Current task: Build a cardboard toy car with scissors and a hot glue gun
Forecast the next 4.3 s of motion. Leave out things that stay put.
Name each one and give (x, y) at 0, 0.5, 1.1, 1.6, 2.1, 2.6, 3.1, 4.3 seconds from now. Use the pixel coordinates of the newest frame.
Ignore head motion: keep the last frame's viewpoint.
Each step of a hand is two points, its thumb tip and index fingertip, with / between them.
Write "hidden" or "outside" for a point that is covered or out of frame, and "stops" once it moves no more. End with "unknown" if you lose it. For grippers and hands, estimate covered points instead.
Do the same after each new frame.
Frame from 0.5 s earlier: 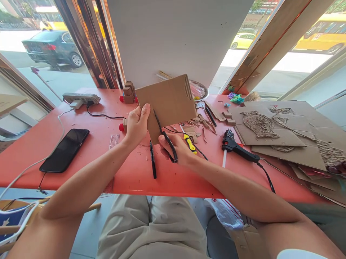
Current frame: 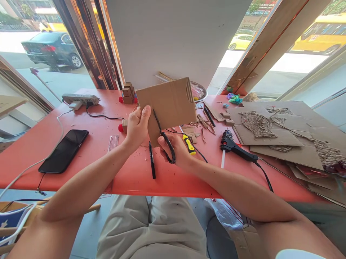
black-handled scissors: (163, 137) (164, 136) (166, 133) (162, 134) (172, 135) (168, 134) (166, 136) (166, 136)
large brown cardboard sheet: (167, 105) (169, 107) (171, 108) (166, 111) (153, 100) (158, 107) (162, 113) (172, 117)
left hand: (151, 101)/(142, 120) (158, 103)/(143, 122) (162, 105)/(142, 124) (150, 98)/(143, 119) (136, 91)/(125, 114) (145, 96)/(129, 118) (148, 100)/(134, 121) (160, 108)/(138, 127)
right hand: (150, 134)/(162, 147) (153, 132)/(163, 146) (156, 129)/(165, 148) (149, 132)/(163, 150) (163, 132)/(177, 146) (164, 131)/(172, 146) (158, 128)/(165, 148) (164, 129)/(160, 153)

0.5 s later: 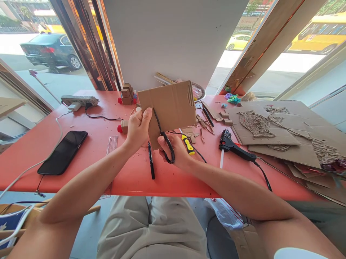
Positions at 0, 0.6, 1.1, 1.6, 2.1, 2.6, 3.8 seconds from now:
black-handled scissors: (163, 136) (164, 134) (161, 134) (171, 135) (167, 134) (165, 136) (164, 137)
large brown cardboard sheet: (167, 107) (169, 108) (165, 111) (152, 101) (156, 108) (161, 113) (171, 117)
left hand: (157, 104)/(142, 123) (160, 105)/(141, 125) (148, 99)/(142, 120) (135, 92)/(124, 114) (144, 97)/(128, 119) (147, 101)/(133, 122) (158, 109)/(137, 128)
right hand: (151, 133)/(162, 146) (155, 129)/(164, 148) (147, 133)/(162, 150) (161, 132)/(176, 146) (162, 131)/(171, 146) (157, 128)/(164, 148) (163, 129)/(159, 153)

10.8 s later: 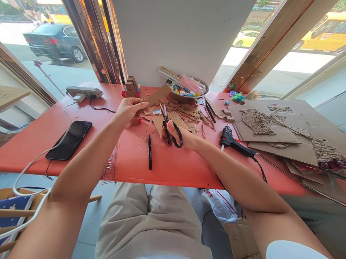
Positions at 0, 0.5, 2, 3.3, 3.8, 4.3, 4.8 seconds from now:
black-handled scissors: (169, 127) (168, 127) (170, 126) (193, 107) (185, 115) (185, 115) (185, 112)
small cardboard strip: (153, 99) (157, 108) (149, 113) (153, 112) (163, 116) stops
left hand: (150, 104)/(147, 107) (154, 113)/(154, 113) (159, 123)/(155, 123) (151, 108)/(153, 103) (167, 108)/(166, 104) (170, 113)/(170, 106) (169, 112)/(168, 106)
right hand: (157, 117)/(164, 138) (155, 125)/(166, 136) (151, 126)/(174, 137) (166, 115)/(181, 117) (160, 120)/(176, 122) stops

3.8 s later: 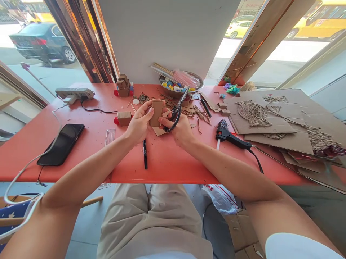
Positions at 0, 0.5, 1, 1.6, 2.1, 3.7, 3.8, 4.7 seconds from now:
black-handled scissors: (177, 111) (178, 111) (178, 108) (177, 108) (181, 105) (163, 118) (162, 120) (161, 122)
small cardboard strip: (156, 114) (158, 112) (157, 113) (156, 114) (157, 113) (143, 104) (141, 103) (144, 106)
left hand: (159, 105)/(159, 101) (162, 110)/(162, 102) (162, 109)/(161, 103) (163, 117)/(158, 118) (163, 119)/(158, 118) (152, 105)/(145, 104) (151, 103)/(144, 102) (153, 106)/(147, 107)
right hand: (152, 118)/(170, 119) (152, 117)/(169, 119) (151, 119)/(169, 118) (152, 121)/(170, 119) (152, 120)/(172, 116) (150, 117)/(157, 127) (147, 120)/(151, 129) (145, 119)/(158, 133)

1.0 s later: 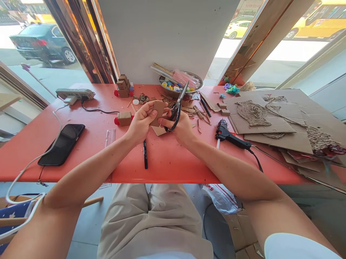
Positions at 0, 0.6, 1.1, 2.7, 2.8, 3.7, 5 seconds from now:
black-handled scissors: (177, 108) (177, 108) (181, 105) (163, 118) (162, 120) (161, 122) (173, 108)
small cardboard strip: (157, 113) (156, 114) (157, 113) (143, 104) (141, 104) (144, 106) (150, 111)
left hand: (161, 109)/(161, 103) (163, 117)/(158, 118) (163, 120)/(157, 118) (152, 105)/(145, 104) (151, 103)/(144, 103) (153, 106)/(147, 107) (159, 116)/(153, 115)
right hand: (151, 119)/(169, 118) (152, 121)/(170, 119) (152, 120)/(171, 116) (150, 117)/(157, 127) (147, 120)/(151, 129) (145, 119)/(158, 133) (153, 115)/(162, 119)

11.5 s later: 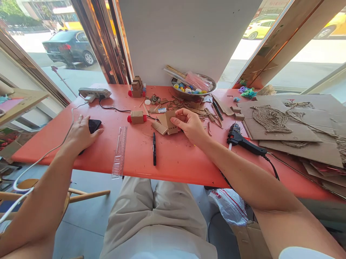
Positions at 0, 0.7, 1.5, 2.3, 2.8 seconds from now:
left hand: (100, 125)/(90, 115) (174, 117)/(170, 119) (168, 123)/(167, 122) (102, 125)/(103, 125) (79, 141)/(80, 139)
right hand: (166, 120)/(175, 118) (171, 118)/(178, 116) (170, 122)/(174, 120) (173, 122)/(170, 111) (177, 124)/(173, 117)

